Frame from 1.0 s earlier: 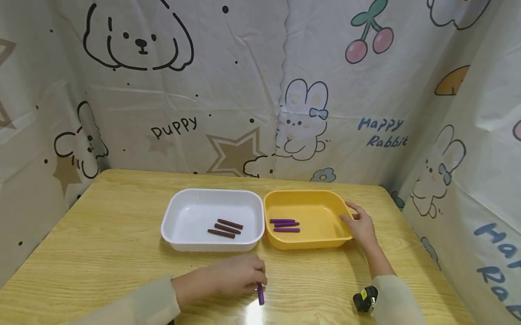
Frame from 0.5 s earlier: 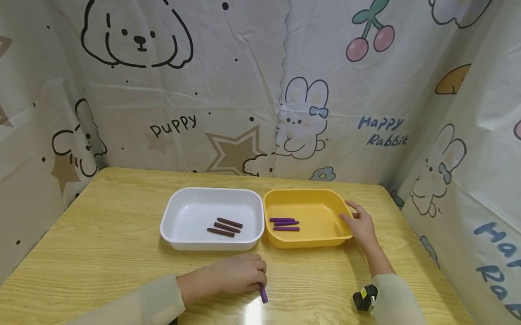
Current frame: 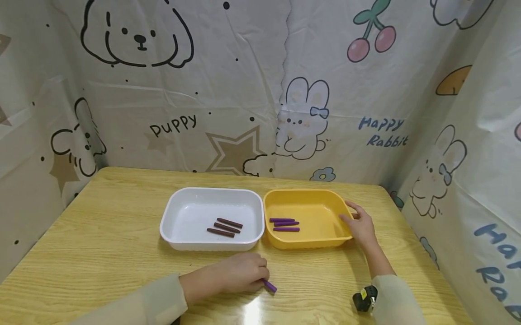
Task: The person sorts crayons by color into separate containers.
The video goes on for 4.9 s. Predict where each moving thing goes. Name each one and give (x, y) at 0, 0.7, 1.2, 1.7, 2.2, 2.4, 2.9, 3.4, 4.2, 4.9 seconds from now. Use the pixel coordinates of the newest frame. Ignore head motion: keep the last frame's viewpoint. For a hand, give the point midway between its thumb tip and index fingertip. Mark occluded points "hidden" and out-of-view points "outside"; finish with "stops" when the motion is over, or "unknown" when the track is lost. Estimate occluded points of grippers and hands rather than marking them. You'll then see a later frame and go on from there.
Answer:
purple crayon: (269, 285) (276, 264) (294, 237) (306, 224) (308, 221) (307, 222) (310, 223) (308, 227) (301, 234) (295, 234)
left hand: (263, 280) (270, 263) (287, 238) (299, 226) (302, 222) (302, 223) (305, 224) (303, 228) (296, 230) (289, 215)

